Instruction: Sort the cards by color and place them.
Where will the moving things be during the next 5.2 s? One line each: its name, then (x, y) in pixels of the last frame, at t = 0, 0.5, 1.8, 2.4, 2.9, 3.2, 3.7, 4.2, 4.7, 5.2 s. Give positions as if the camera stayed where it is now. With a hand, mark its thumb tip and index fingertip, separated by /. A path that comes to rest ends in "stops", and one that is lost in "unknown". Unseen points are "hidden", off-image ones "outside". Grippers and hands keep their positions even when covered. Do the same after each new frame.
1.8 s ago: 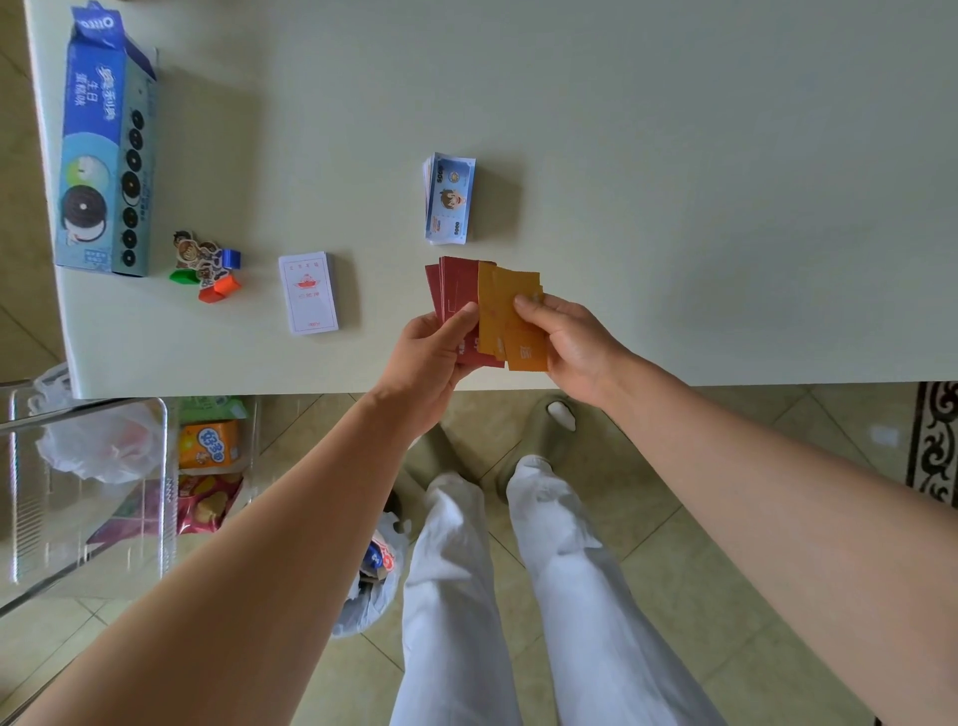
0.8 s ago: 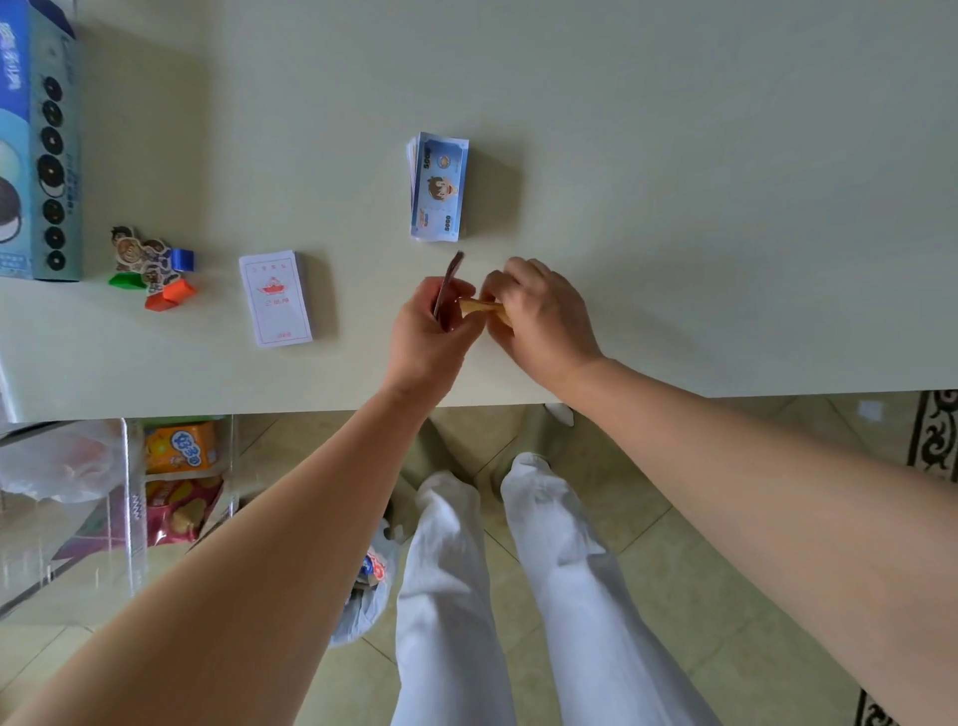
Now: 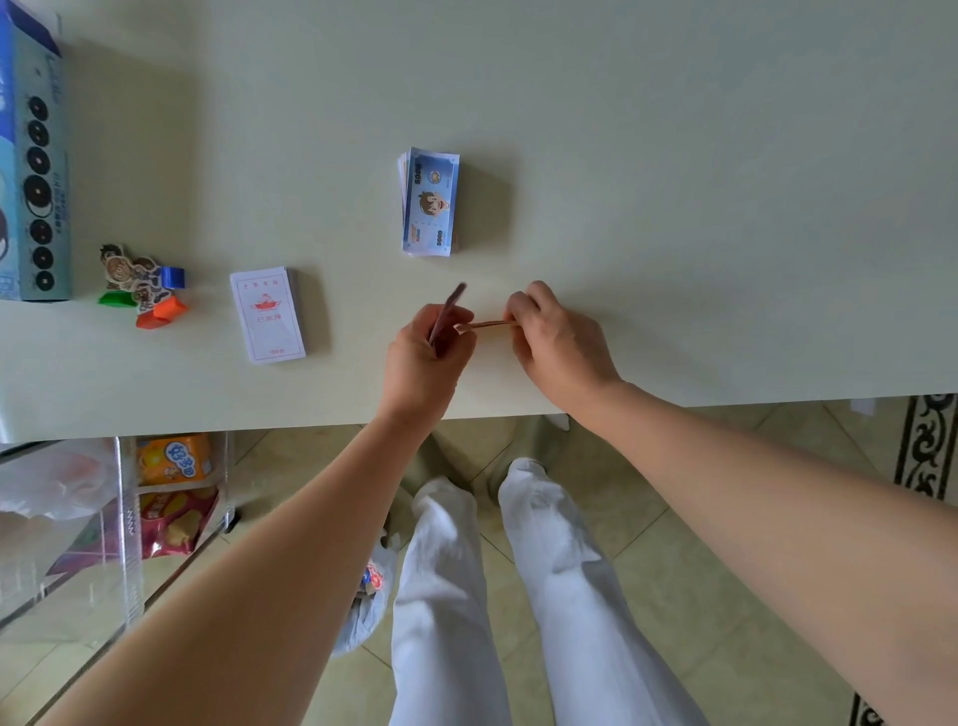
yellow card stack: (486, 325) (442, 330) (339, 304) stops
red card stack: (446, 313) (364, 340) (240, 419) (385, 374) (408, 334) (391, 316) (385, 277) stops
mixed play money stack: (430, 202) (430, 202) (430, 202) (430, 202) (430, 202) (430, 202) (430, 202) (430, 202) (424, 224) (428, 221)
left hand: (467, 332)/(474, 307) (416, 342)/(413, 352) (338, 397)/(380, 402) (374, 335)/(422, 360) (410, 339)/(425, 341) (375, 339)/(387, 311) (400, 329)/(413, 308) (400, 319)/(411, 316) (397, 308)/(404, 324) (402, 306)/(402, 319)
right hand: (524, 329)/(521, 322) (441, 349)/(441, 350) (348, 353)/(334, 331) (449, 321)/(441, 327) (450, 334)/(452, 330) (435, 310)/(440, 307) (450, 234)/(468, 181) (460, 215)/(379, 191) (443, 208)/(396, 194) (485, 211)/(440, 196)

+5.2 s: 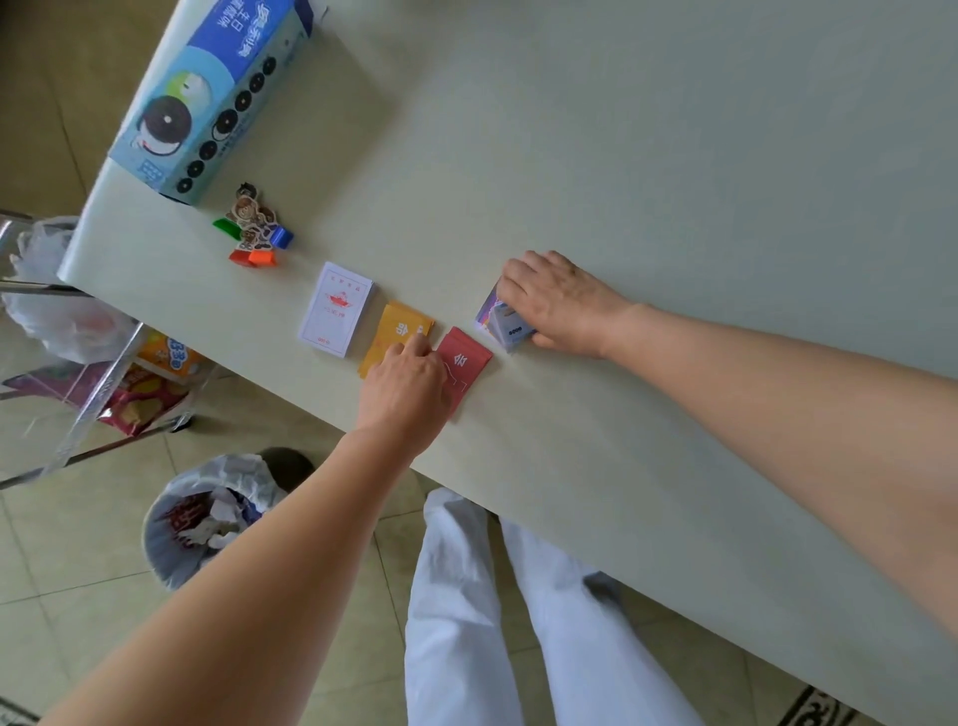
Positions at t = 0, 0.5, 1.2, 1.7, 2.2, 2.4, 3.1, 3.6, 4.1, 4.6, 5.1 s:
mixed play money stack: (506, 319) (514, 321) (530, 313) (541, 323) (553, 320) (571, 328) (583, 356) (551, 419) (548, 437) (541, 427) (536, 423)
left hand: (444, 367)/(437, 373) (439, 364)/(441, 358) (483, 339)/(489, 325) (508, 353)/(509, 339) (525, 330)/(515, 314) (539, 313)/(531, 310) (579, 324)/(590, 322) (570, 400)/(569, 400) (550, 424)/(569, 411) (566, 423)/(563, 391) (546, 415)/(553, 402)
right hand: (554, 331)/(526, 298) (550, 335)/(493, 293) (541, 315)/(513, 289) (559, 336)/(535, 313) (549, 341)/(539, 302) (541, 370)/(558, 318) (562, 349)/(557, 330) (498, 474)/(558, 270) (511, 471)/(534, 320) (556, 377)/(554, 379) (572, 391)/(568, 383)

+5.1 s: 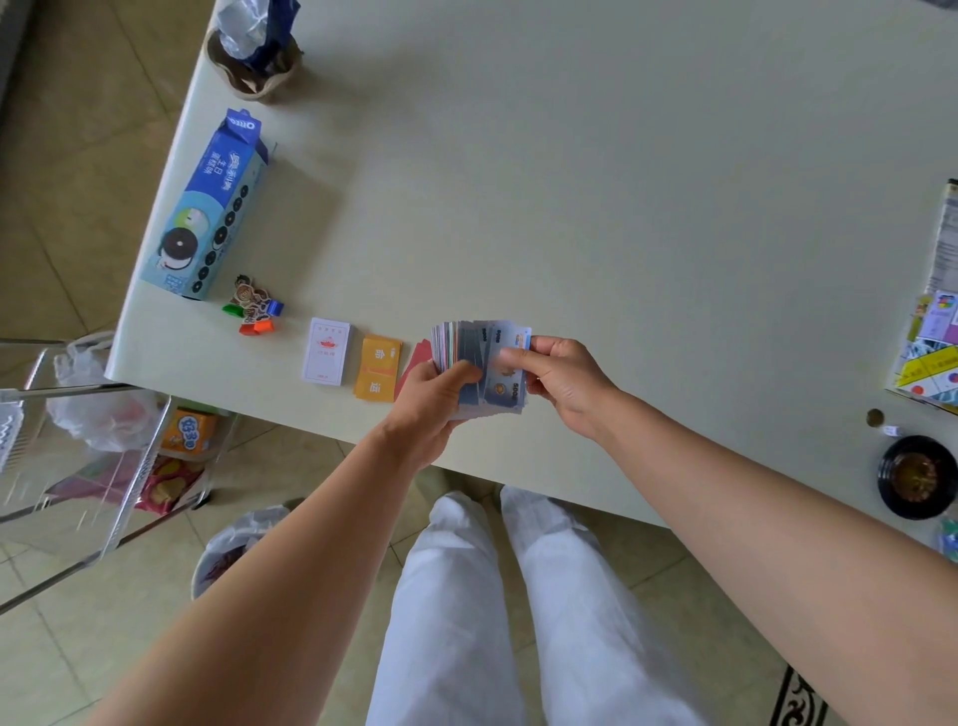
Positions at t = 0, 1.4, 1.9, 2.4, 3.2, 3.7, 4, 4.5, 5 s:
mixed play money stack: (467, 364) (449, 360) (457, 352) (499, 352) (501, 352) (464, 341) (452, 370) (414, 378) (424, 382)
blue play money notes: (507, 365) (530, 363) (531, 361) (522, 367) (527, 367) (510, 358) (489, 388) (475, 388) (473, 387)
left hand: (483, 371)/(485, 361) (484, 362)/(483, 347) (485, 371)/(481, 365) (506, 367)/(500, 357) (506, 365)/(506, 361) (491, 353)/(497, 355) (469, 389)/(465, 392) (437, 388)/(433, 394) (444, 390)/(452, 379)
right hand: (500, 355)/(496, 351) (523, 365)/(520, 353) (547, 371)/(549, 369) (538, 376)/(532, 366) (542, 366)/(547, 364) (505, 367)/(498, 365) (484, 395)/(477, 396) (490, 383)/(496, 382) (491, 368)/(498, 370)

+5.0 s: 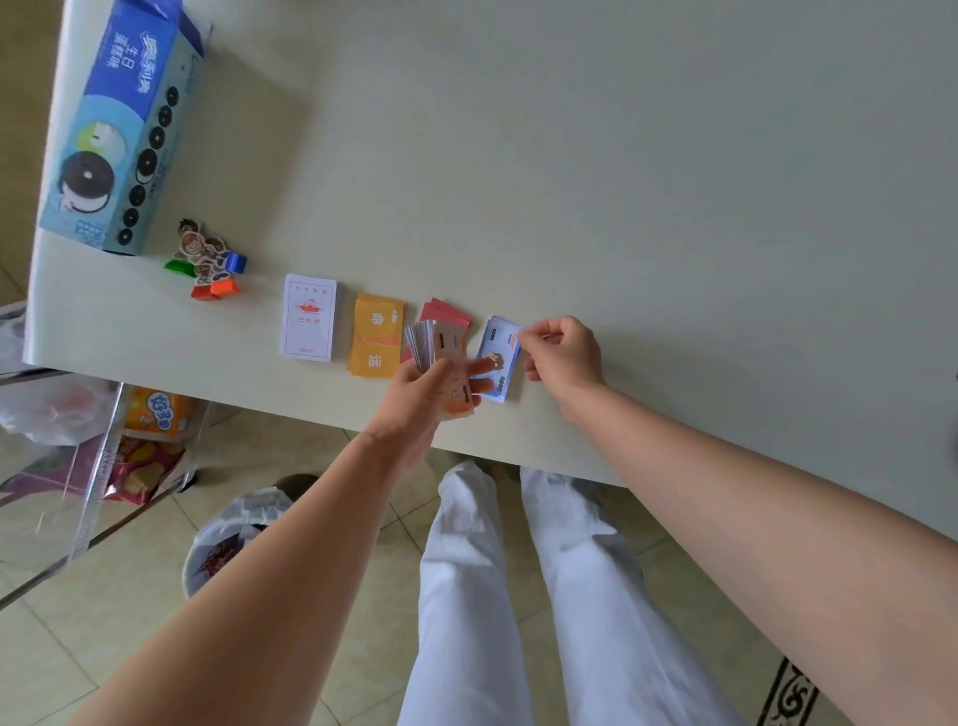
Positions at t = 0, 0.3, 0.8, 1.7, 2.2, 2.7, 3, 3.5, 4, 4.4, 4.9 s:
mixed play money stack: (440, 356) (474, 355) (520, 357) (612, 383) (634, 377) (649, 377) (639, 372) (628, 358) (624, 369) (609, 359) (608, 353)
orange play money notes: hidden hidden (563, 371) (661, 408) (679, 403) (692, 409) (692, 408) (642, 377) (651, 399) (650, 375) (648, 369)
left hand: (467, 366)/(475, 351) (504, 364)/(512, 348) (553, 381)/(564, 377) (653, 417)/(656, 401) (685, 414)/(678, 391) (698, 398)/(693, 385) (681, 388)/(674, 383) (647, 390)/(648, 367) (636, 386)/(641, 386) (627, 381)/(632, 364) (634, 372)/(634, 361)
right hand: (519, 333)/(529, 336) (505, 356)/(496, 345) (557, 366)/(556, 359) (661, 403)/(658, 401) (683, 403)/(676, 395) (694, 413)/(689, 392) (700, 409)/(690, 403) (669, 382)/(664, 376) (666, 408)/(667, 396) (678, 395)/(677, 392) (669, 391)/(666, 384)

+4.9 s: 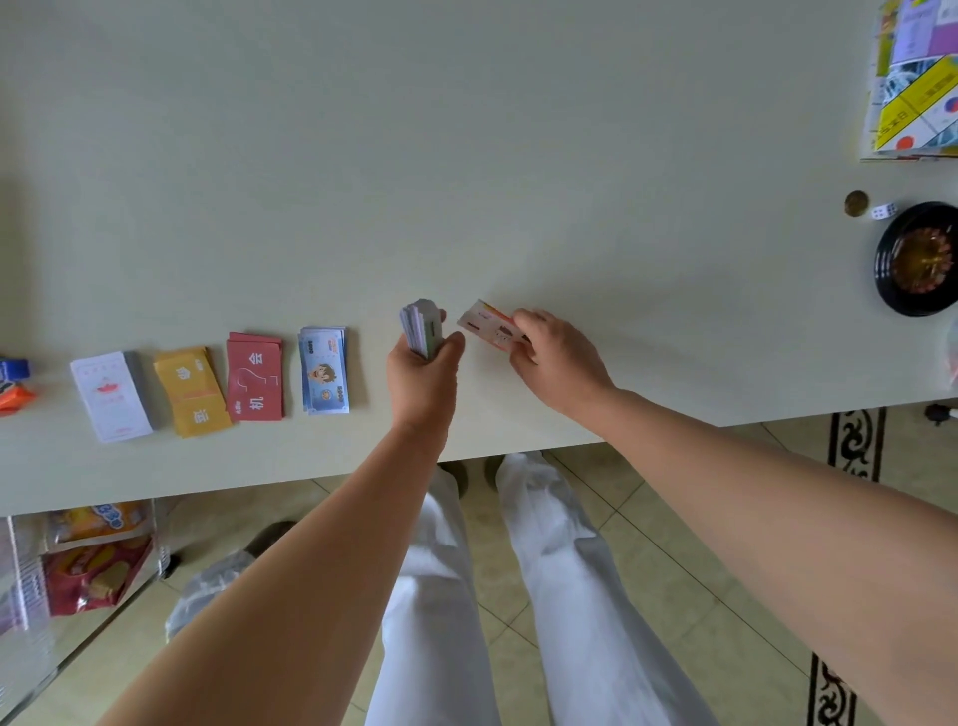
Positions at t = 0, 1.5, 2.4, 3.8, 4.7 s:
mixed play money stack: (422, 326) (301, 381) (407, 356) (455, 344) (484, 325)
orange play money notes: (489, 325) (384, 362) stops
green play money notes: hidden hidden (458, 362) (526, 361) (528, 340)
left hand: (459, 336)/(454, 325) (319, 391)/(331, 371) (451, 378)/(450, 366) (505, 351)/(492, 343) (498, 344)/(500, 333)
right hand: (515, 340)/(514, 334) (399, 346)/(406, 351) (461, 358)/(457, 352) (526, 359)/(514, 344) (546, 354)/(544, 328)

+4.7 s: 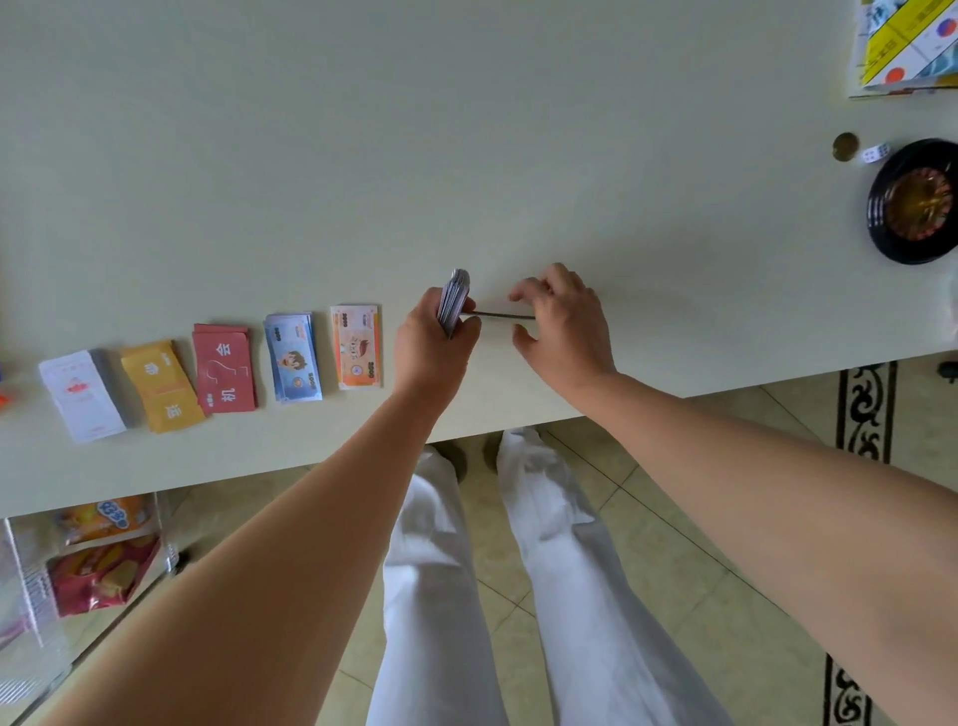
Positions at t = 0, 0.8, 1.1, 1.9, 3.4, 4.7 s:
mixed play money stack: (452, 301) (419, 289) (390, 305) (328, 327) (440, 299) (467, 276)
green play money notes: (501, 314) (486, 287) (449, 324) (419, 338) hidden (416, 332)
teal play money notes: hidden hidden hidden hidden (503, 327) (542, 308)
left hand: (467, 320)/(469, 308) (458, 298)/(456, 301) (423, 325)/(420, 329) (351, 355)/(368, 350) (479, 328)/(470, 303) (494, 314)/(503, 291)
right hand: (521, 328)/(517, 301) (486, 310)/(481, 295) (450, 336)/(455, 335) (433, 336)/(445, 334) (500, 311)/(496, 314) (550, 296)/(549, 307)

